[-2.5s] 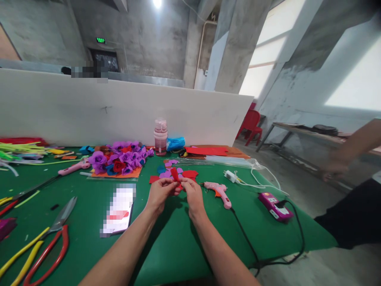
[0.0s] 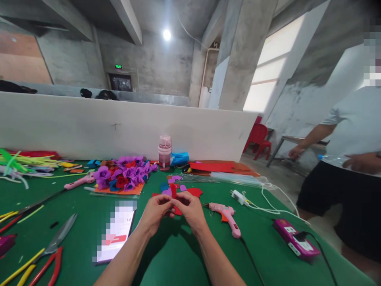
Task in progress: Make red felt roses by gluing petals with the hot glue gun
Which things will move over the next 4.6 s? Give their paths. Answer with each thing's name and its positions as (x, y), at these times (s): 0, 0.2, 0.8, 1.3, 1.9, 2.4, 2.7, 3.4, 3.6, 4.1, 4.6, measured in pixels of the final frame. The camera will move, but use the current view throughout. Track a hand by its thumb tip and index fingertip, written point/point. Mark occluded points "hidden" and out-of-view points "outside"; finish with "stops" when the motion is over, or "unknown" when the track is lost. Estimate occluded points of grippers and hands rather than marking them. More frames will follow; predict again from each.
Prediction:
red felt rosebud on a stem: (173, 190) (175, 189) (176, 191) (178, 191) (178, 191) (165, 184) (166, 184) (166, 185) (169, 186) stops
pink hot glue gun: (226, 214) (226, 214) (226, 214) (226, 214) (226, 214) (226, 214) (226, 214) (226, 214) (226, 214) (224, 200) (199, 201)
left hand: (178, 201)/(175, 203) (179, 202)/(176, 203) (177, 201)/(176, 202) (178, 202)/(177, 200) (179, 201)/(178, 201) (173, 195)/(169, 197) (172, 197)/(169, 194) (171, 196)/(168, 194) (174, 198)/(170, 196) stops
right hand: (173, 200)/(173, 197) (175, 199)/(175, 197) (175, 200)/(175, 196) (173, 201)/(175, 196) (176, 198)/(177, 199) (171, 205)/(171, 203) (169, 207)/(170, 211) (222, 207)/(221, 210) (233, 218)/(236, 222) (224, 213)/(225, 207) (197, 213)/(195, 211)

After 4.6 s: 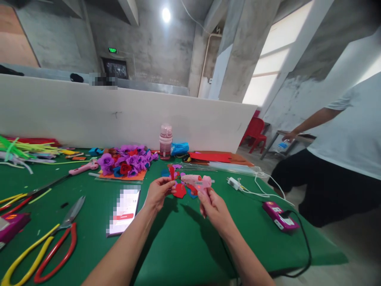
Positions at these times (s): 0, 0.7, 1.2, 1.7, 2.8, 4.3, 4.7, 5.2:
pink hot glue gun: (200, 183) (196, 183) (196, 183) (197, 182) (226, 196) stops
right hand: (199, 192)/(196, 192) (195, 192)/(191, 189) (195, 191)/(191, 190) (195, 192)/(192, 192) (225, 197)/(229, 204) (180, 181)/(177, 180) stops

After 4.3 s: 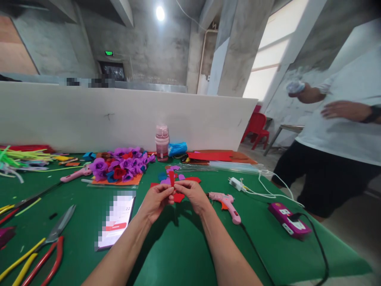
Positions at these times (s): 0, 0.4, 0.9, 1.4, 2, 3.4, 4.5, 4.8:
right hand: (174, 186)/(172, 185) (174, 186)/(172, 185) (173, 187)/(172, 185) (180, 178)/(173, 183) (172, 187)/(171, 185) (175, 182)/(174, 182) (169, 187)/(168, 183) (169, 187)/(169, 184)

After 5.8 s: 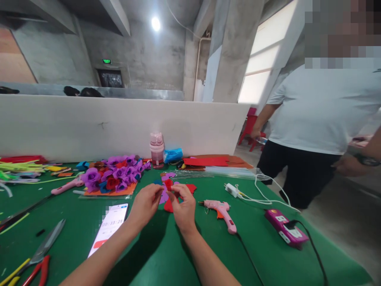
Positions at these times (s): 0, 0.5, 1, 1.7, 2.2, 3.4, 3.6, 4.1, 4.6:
red felt rosebud on a stem: (168, 185) (166, 186) (157, 194) (152, 189) (153, 186) (150, 187) stops
left hand: (162, 191)/(165, 191) (162, 204)/(165, 194) (163, 200)/(160, 194) (158, 198)/(157, 202) (161, 198)/(158, 202) (155, 196)/(153, 197) (152, 194)/(149, 195) stops
right hand: (169, 191)/(168, 189) (169, 193)/(166, 190) (160, 198)/(158, 196) (162, 195)/(160, 189) (169, 190)/(161, 191) (186, 184)/(186, 183) (184, 191)/(183, 196) (168, 210)/(172, 208) (172, 202)/(172, 206)

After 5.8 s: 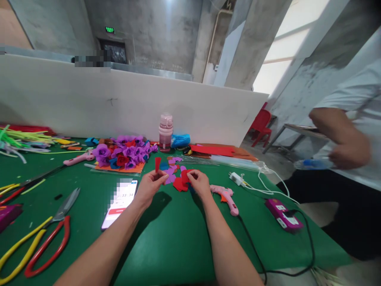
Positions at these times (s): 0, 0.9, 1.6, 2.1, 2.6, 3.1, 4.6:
red felt rosebud on a stem: (158, 164) (166, 166) (165, 166) (171, 173) (177, 178) (179, 182) (179, 191)
pink hot glue gun: (226, 195) (226, 195) (226, 195) (226, 195) (226, 195) (223, 195) (211, 203)
red felt petal: (185, 176) (172, 188) (170, 189) (171, 197) (177, 203) (176, 208) (174, 212)
left hand: (170, 175)/(166, 177) (173, 180)/(170, 182) (172, 180)/(170, 181) (175, 187)/(173, 186) (179, 193)/(175, 195) (180, 199)/(178, 200) (175, 205)/(173, 206)
right hand: (188, 174)/(187, 176) (172, 186)/(174, 190) (184, 178)/(187, 188) (174, 190)/(176, 196) (188, 200)/(189, 203) (225, 202)/(221, 194) (210, 216)/(211, 222)

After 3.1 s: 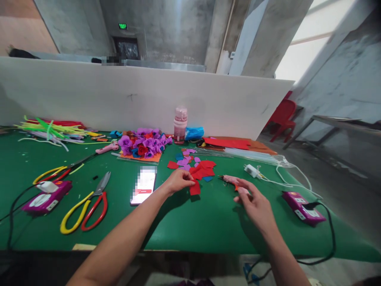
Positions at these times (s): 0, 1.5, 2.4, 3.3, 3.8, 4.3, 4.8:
red felt rosebud on a stem: (196, 169) (196, 178) stops
pink hot glue gun: (238, 185) (226, 191) (212, 192) (208, 191) (209, 191) (212, 189) (207, 192)
left hand: (197, 183)/(195, 185) (192, 189)/(190, 190) stops
right hand: (241, 188)/(237, 182) (226, 197)/(226, 204) (214, 200)/(214, 206) (210, 198)/(212, 204) (213, 198)/(212, 202) (217, 197)/(215, 200) (212, 200)/(211, 202)

